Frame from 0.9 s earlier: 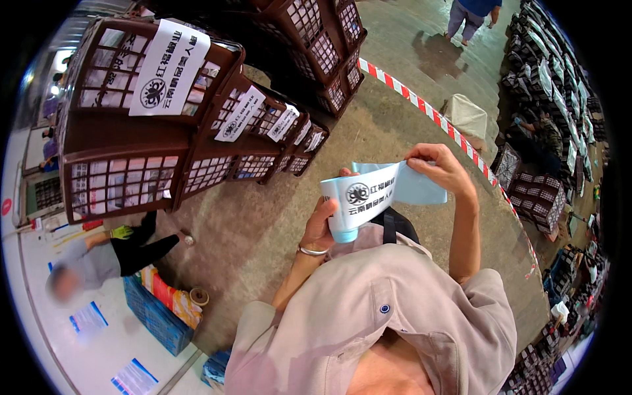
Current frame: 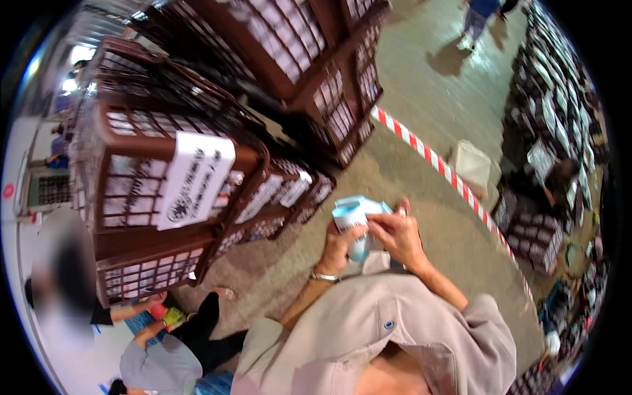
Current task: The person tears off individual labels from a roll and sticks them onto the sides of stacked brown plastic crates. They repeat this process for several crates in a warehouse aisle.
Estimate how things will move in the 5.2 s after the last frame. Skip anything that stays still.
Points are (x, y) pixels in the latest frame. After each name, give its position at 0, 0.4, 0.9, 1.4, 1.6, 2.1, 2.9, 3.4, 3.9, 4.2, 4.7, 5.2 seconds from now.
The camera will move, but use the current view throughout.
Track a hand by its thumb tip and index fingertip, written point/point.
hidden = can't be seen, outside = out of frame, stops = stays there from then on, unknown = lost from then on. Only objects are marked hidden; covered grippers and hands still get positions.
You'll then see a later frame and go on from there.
label roll with light blue backing: (352, 227) (394, 194) (406, 167) (403, 146) (395, 133) (395, 89) (403, 82) (409, 80) (391, 70) (371, 52) (342, 49) (337, 38)
left hand: (363, 228)/(362, 215) (400, 186)/(397, 182) (418, 171)/(410, 155) (406, 144)/(397, 142) (400, 131)/(390, 130) (403, 88)/(399, 92) (404, 79)/(399, 91) (415, 83)/(411, 94) (393, 70)/(388, 81) (375, 44)/(367, 55) (345, 46)/(339, 58) (334, 37)/(334, 47)
right hand: (373, 224)/(373, 218) (411, 194)/(408, 182) (419, 162)/(417, 159) (413, 131)/(410, 132) (404, 120)/(401, 122) (396, 76)/(395, 81) (397, 77)/(398, 82) (396, 71)/(399, 76) (385, 64)/(384, 69) (368, 50)/(366, 51) (332, 46)/(334, 48) (326, 41)/(326, 44)

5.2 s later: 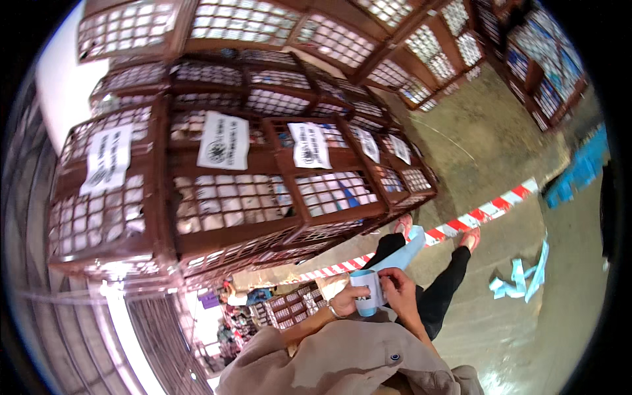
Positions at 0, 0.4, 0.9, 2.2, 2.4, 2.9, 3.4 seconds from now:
label roll with light blue backing: (365, 292) (368, 286) (372, 291) (343, 300) (329, 300) (283, 303) (248, 287)
left hand: (367, 292)/(378, 277) (368, 285)/(381, 271) (373, 290)/(385, 275) (330, 295)/(347, 288) (321, 295)/(333, 288) (276, 301)/(279, 294) (247, 290)/(249, 279)
right hand: (385, 279)/(382, 275) (395, 259)/(391, 261) (393, 272)/(390, 270) (332, 309)/(347, 283) (318, 310)/(334, 289) (281, 300)/(283, 294) (240, 284)/(246, 281)

